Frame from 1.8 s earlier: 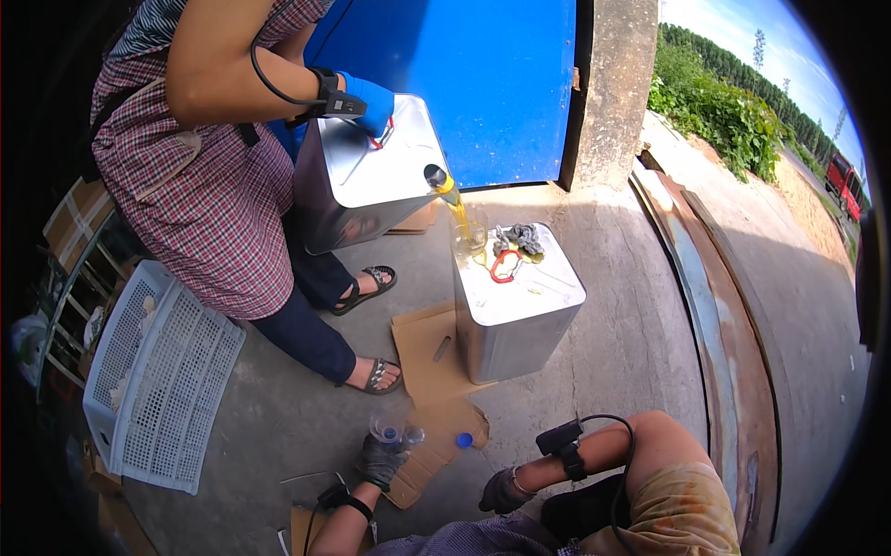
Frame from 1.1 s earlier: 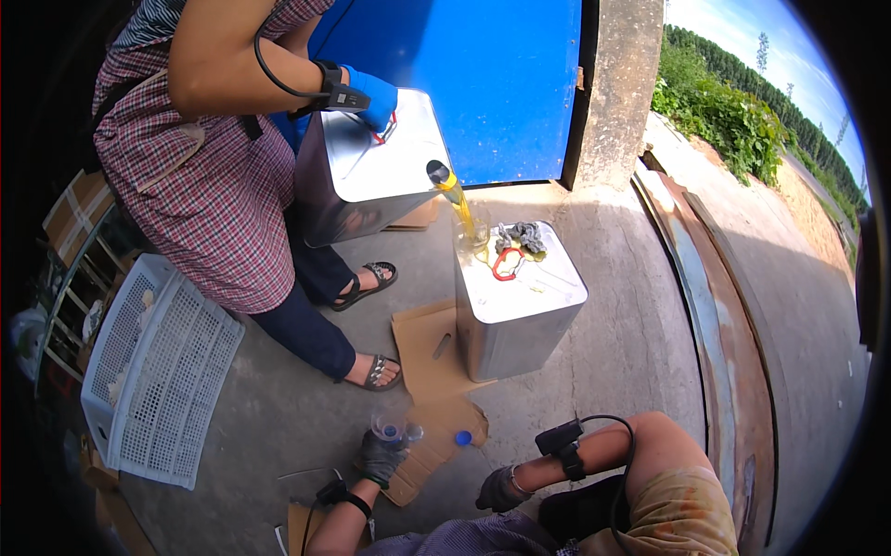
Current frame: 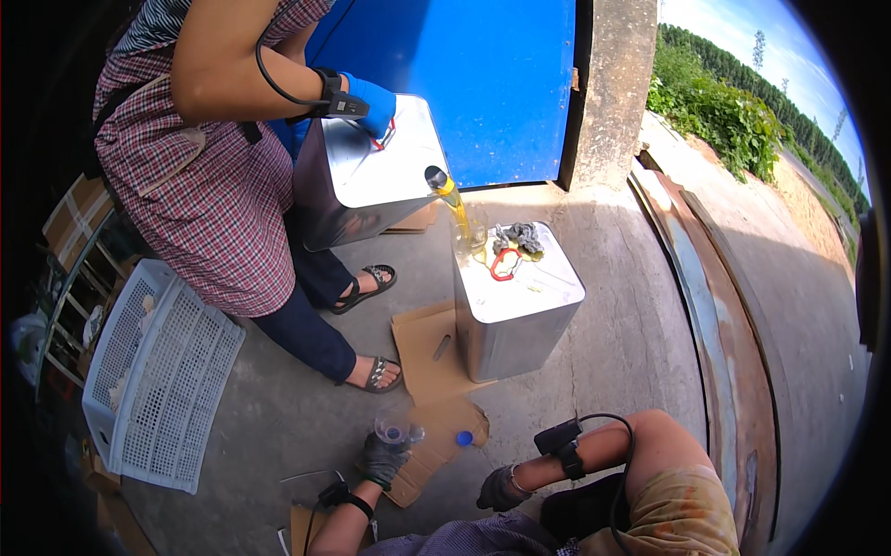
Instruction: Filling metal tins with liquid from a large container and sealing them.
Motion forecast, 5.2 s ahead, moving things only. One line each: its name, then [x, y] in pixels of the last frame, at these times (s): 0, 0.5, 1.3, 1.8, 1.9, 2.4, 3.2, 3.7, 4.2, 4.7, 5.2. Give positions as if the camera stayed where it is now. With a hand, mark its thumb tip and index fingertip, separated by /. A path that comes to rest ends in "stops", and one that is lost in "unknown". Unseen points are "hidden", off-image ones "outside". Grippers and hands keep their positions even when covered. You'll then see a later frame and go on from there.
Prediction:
small plastic bottle with blue label and funnel top: [394, 435] [395, 435] [395, 438] [401, 436] [402, 436] [408, 434] [409, 433] [407, 431] [394, 424] [391, 416] [372, 426]
left hand: [411, 447]/[403, 432] [413, 447]/[404, 431] [414, 450]/[404, 437] [412, 437]/[401, 432] [411, 441]/[399, 433] [417, 447]/[402, 428] [415, 444]/[401, 428] [415, 438]/[401, 429] [407, 429]/[400, 424] [405, 422]/[391, 413] [391, 429]/[370, 421]
right hand: [498, 510]/[489, 504] [500, 510]/[489, 505] [496, 514]/[483, 509] [553, 545]/outside [579, 539]/outside [590, 544]/outside [592, 555]/outside [551, 538]/[519, 553] [527, 526]/[493, 535] [517, 517]/[487, 524] [508, 525]/[480, 531]

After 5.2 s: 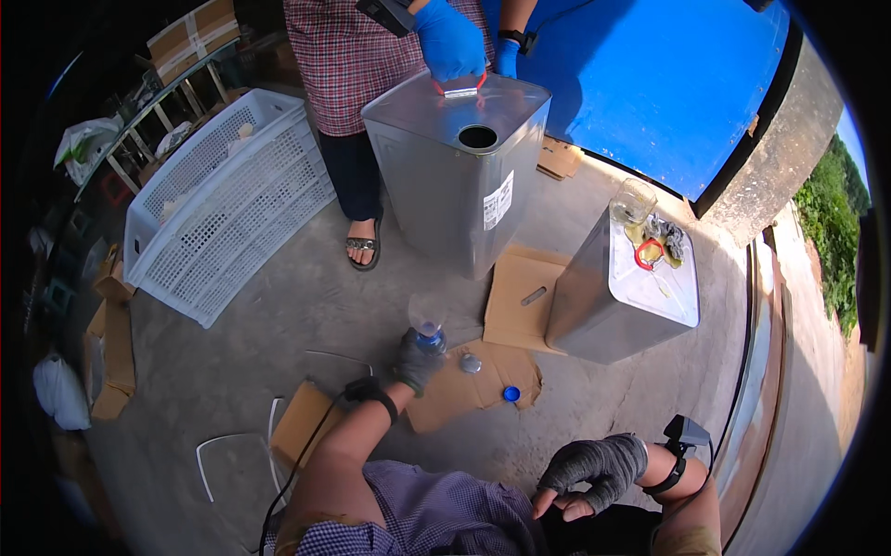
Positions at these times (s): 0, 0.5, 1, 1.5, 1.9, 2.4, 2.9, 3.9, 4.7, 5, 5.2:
small plastic bottle with blue label and funnel top: [430, 339] [430, 349] [433, 347] [430, 345] [432, 346] [439, 348] [438, 347] [419, 376] [377, 335] stops
left hand: [447, 351]/[430, 333] [434, 357]/[431, 349] [443, 353]/[439, 346] [449, 362]/[440, 343] [450, 364]/[442, 345] [447, 362]/[434, 342] [448, 362]/[431, 337] [438, 396]/[424, 366] [393, 339]/[372, 326] [390, 340]/[374, 331] [390, 348]/[374, 340]
right hand: [567, 518]/[536, 514] [556, 526]/[526, 522] [543, 515]/[521, 509] [523, 503]/[507, 496] [520, 505]/[505, 498] [606, 477]/[575, 470] [653, 530]/[639, 543] [644, 513]/[627, 528] [533, 484]/[531, 472] [534, 483]/[534, 473] [534, 475]/[536, 466]

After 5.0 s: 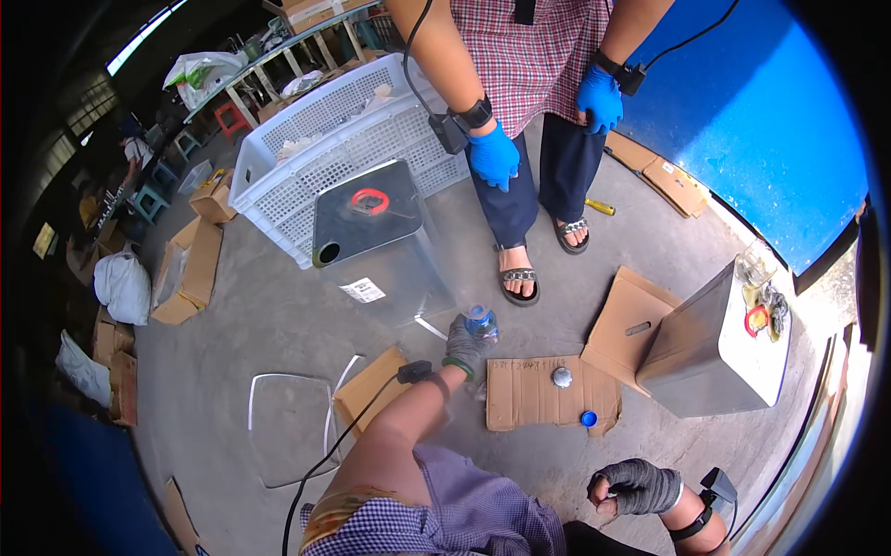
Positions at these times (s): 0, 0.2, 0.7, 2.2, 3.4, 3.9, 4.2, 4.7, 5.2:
left hand: [497, 332]/[484, 319] [494, 340]/[481, 327] [516, 386]/[511, 385] [406, 423]/[393, 413] [632, 363]/[634, 353] [720, 333]/[718, 327] [691, 300]/[687, 294] [638, 302]/[632, 295] [598, 329]/[594, 323]
right hand: [597, 511]/[601, 502] [600, 504]/[605, 496] [603, 508]/[609, 512] [567, 515]/[559, 506] [590, 467]/[589, 458] [629, 555]/[623, 553] [617, 551]/[614, 546] [774, 321]/[790, 301] [745, 273]/[772, 242]

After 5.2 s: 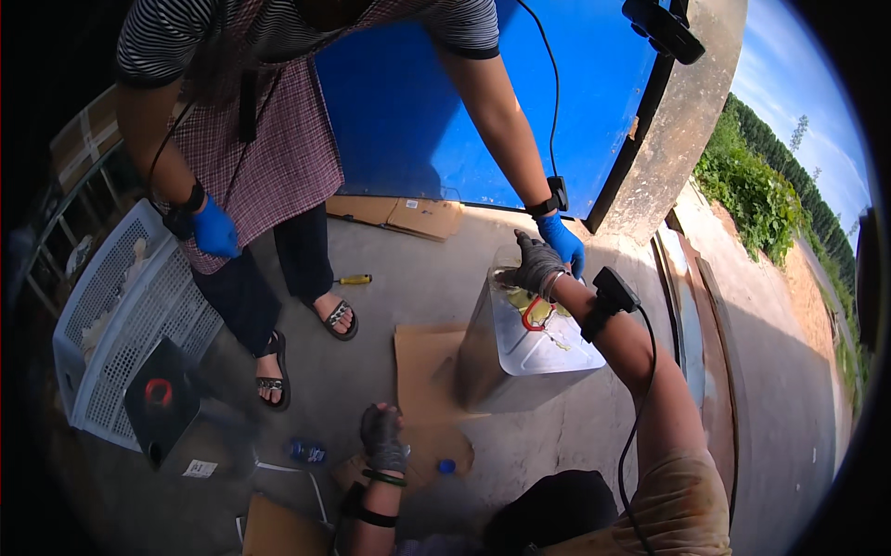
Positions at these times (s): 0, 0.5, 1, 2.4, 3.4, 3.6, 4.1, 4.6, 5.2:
clear cut-bottle funnel with oily residue: [508, 270] [511, 267] [512, 270] [525, 211] [522, 214] [502, 199] [368, 462] [361, 538] [356, 497]
left hand: [390, 408]/[384, 404] [398, 408]/[391, 404] [396, 408]/[389, 403] [392, 409]/[385, 404] [381, 403]/[374, 398] [358, 397]/[352, 389] [208, 464]/[196, 444] [188, 491]/[172, 468] [159, 499]/[145, 475]
right hand: [503, 281]/[522, 233] [507, 280]/[521, 231] [507, 281]/[527, 233] [521, 220]/[555, 170] [515, 221]/[554, 175] [499, 211]/[541, 135] [384, 488]/[349, 394] outside/[340, 543] [364, 515]/[347, 480]

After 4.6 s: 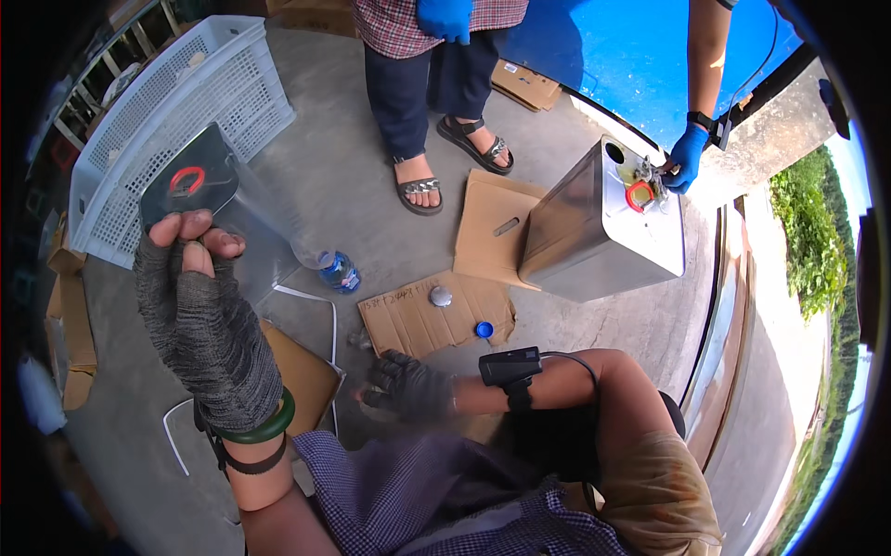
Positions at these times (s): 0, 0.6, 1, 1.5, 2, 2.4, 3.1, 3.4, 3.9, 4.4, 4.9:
clear cut-bottle funnel with oily residue: [379, 389] [381, 339] [393, 316] [405, 335] stops
left hand: [188, 259]/[175, 218] [133, 278]/[127, 238] [104, 290]/[101, 249] [155, 248]/[151, 207] [222, 201]/[222, 167] [380, 200]/[377, 183] [504, 236]/[496, 228] [520, 258]/[505, 249] [359, 166]/[311, 124] [237, 169]/[208, 160] [232, 172]/[203, 163]
right hand: [396, 419]/[355, 390] [383, 363]/[378, 316] [398, 327]/[421, 289] [418, 341]/[434, 300] [432, 296]/[429, 276] [503, 337]/[488, 308] [510, 407]/[486, 407] [501, 401]/[482, 395] [487, 408]/[468, 392] [496, 421]/[481, 406] [491, 423]/[469, 407]

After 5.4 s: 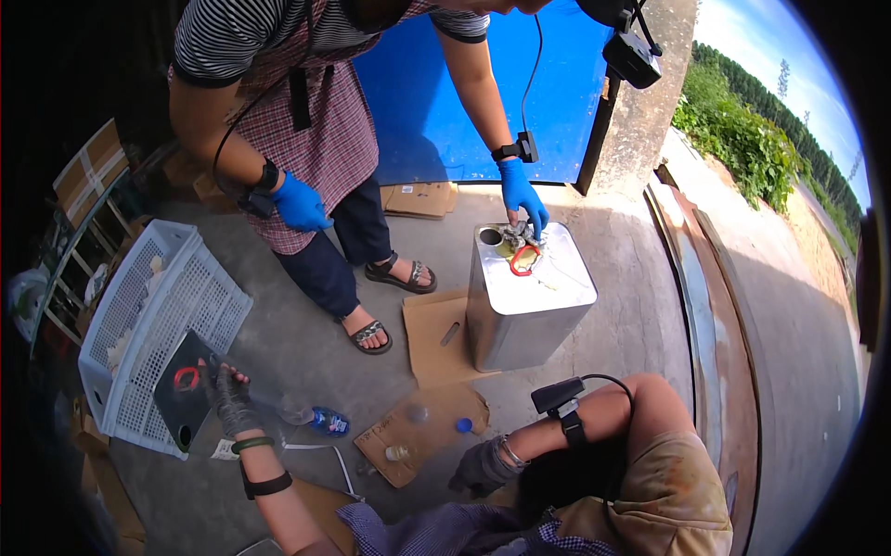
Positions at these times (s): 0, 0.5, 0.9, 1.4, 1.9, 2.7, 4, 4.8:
left hand: [225, 362]/[202, 355] [236, 359]/[213, 349] [236, 362]/[212, 352] [224, 361]/[192, 362] [228, 365]/[199, 366] [213, 373]/[188, 382] [286, 355]/[252, 343] [335, 360]/[301, 335]
right hand: [479, 495]/[454, 489] [480, 495]/[456, 488] [479, 497]/[459, 491] [490, 493]/[472, 487] [491, 497]/[473, 491] [476, 494]/[459, 489] [457, 473]/[437, 462] [453, 476]/[437, 467]

